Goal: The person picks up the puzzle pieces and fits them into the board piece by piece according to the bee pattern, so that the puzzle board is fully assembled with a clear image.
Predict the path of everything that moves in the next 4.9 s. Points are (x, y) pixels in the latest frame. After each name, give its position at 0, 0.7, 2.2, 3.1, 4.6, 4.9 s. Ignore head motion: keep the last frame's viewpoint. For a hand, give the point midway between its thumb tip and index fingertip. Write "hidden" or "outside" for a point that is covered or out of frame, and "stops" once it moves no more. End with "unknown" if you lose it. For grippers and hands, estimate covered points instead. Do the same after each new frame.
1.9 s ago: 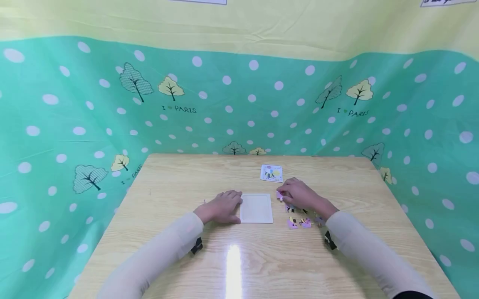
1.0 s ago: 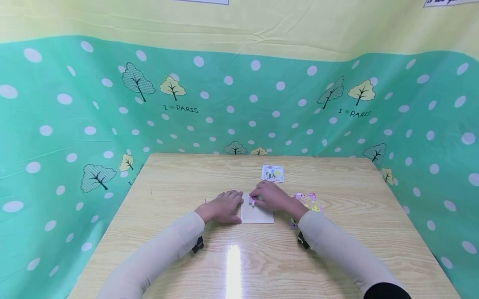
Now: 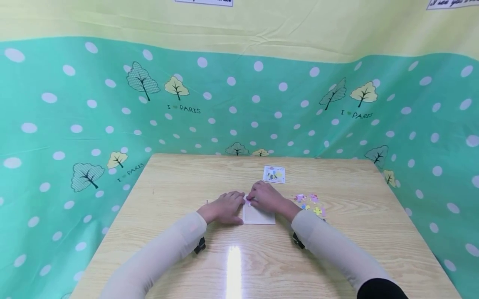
pink and white edge puzzle piece: (300, 198) (300, 198) (299, 198) (284, 195) (256, 201) (256, 200)
right hand: (245, 203) (257, 196) (298, 199) (282, 197) (254, 203) (254, 203)

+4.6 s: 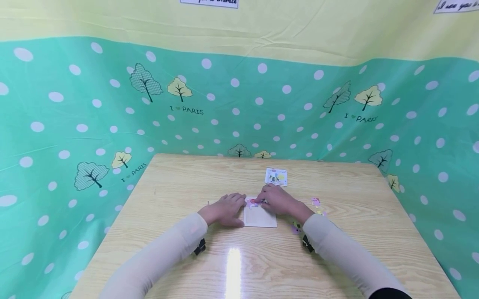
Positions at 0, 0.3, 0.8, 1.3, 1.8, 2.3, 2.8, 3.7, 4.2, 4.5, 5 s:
pink corner puzzle piece with yellow tab: (317, 202) (317, 202) (317, 202) (317, 202) (317, 202) (317, 202) (316, 202) (299, 201) (281, 202) (273, 204) (268, 203)
right hand: (255, 206) (256, 205) (259, 202) (277, 199) (295, 198) (310, 201) (313, 203) (295, 201) (277, 203) (270, 205) (264, 206)

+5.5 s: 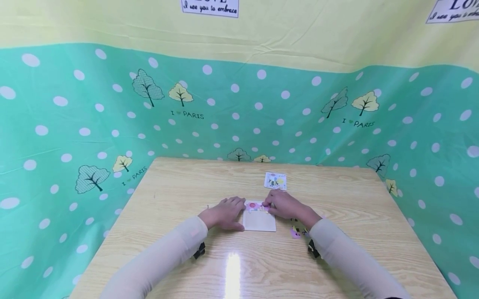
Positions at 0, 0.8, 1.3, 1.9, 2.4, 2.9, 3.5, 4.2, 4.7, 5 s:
puzzle piece with striped bee tail: (294, 217) (294, 217) (294, 217) (294, 217) (291, 216) (274, 216) (255, 215) (251, 215) stops
right hand: (263, 210) (271, 208) (284, 213) (291, 219) (289, 218) (272, 217) (252, 216) (248, 216) (248, 217) (249, 212)

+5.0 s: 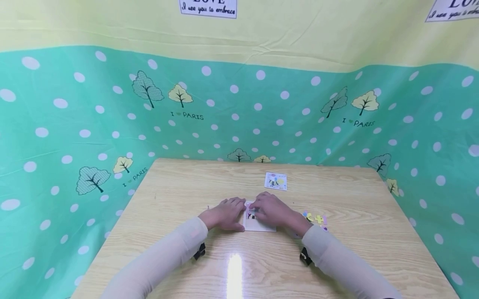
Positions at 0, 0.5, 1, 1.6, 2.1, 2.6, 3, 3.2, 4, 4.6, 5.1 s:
puzzle piece with bee body and blue wing: (308, 217) (308, 217) (308, 217) (308, 217) (308, 218) (305, 217) (300, 214) (295, 213) (273, 215) (262, 216) (259, 216)
right hand: (249, 213) (266, 210) (285, 211) (303, 215) (306, 218) (303, 218) (298, 215) (293, 213) (270, 215) (259, 217) (257, 216)

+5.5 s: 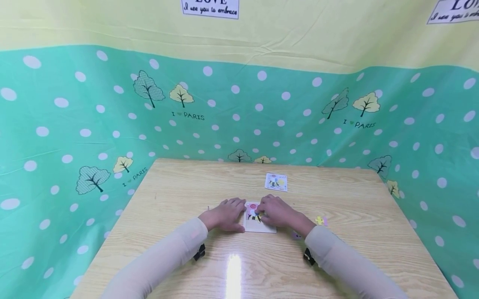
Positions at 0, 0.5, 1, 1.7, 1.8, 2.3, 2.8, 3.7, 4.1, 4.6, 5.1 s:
yellow and pink bee face puzzle piece: (321, 221) (321, 221) hidden hidden hidden hidden (321, 221) (318, 220) (309, 216) (292, 215) (277, 217)
right hand: (257, 218) (257, 216) (266, 214) (291, 213) (295, 213) (312, 216) (320, 222) (317, 221) (308, 218) (292, 216) (275, 218)

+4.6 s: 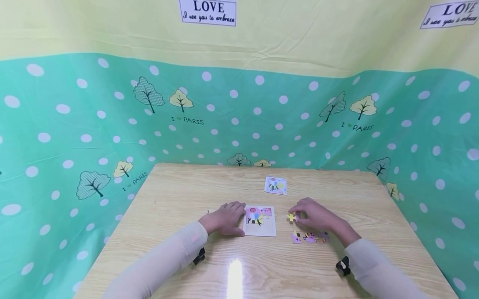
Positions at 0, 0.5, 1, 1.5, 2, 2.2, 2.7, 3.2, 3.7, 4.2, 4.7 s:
yellow and pink bee face puzzle piece: (292, 218) (276, 220) (269, 222) stops
right hand: (291, 219) (275, 221) (267, 223) (264, 221) (264, 221) (264, 220) (264, 220) (264, 222) (265, 222) (278, 225) (287, 232)

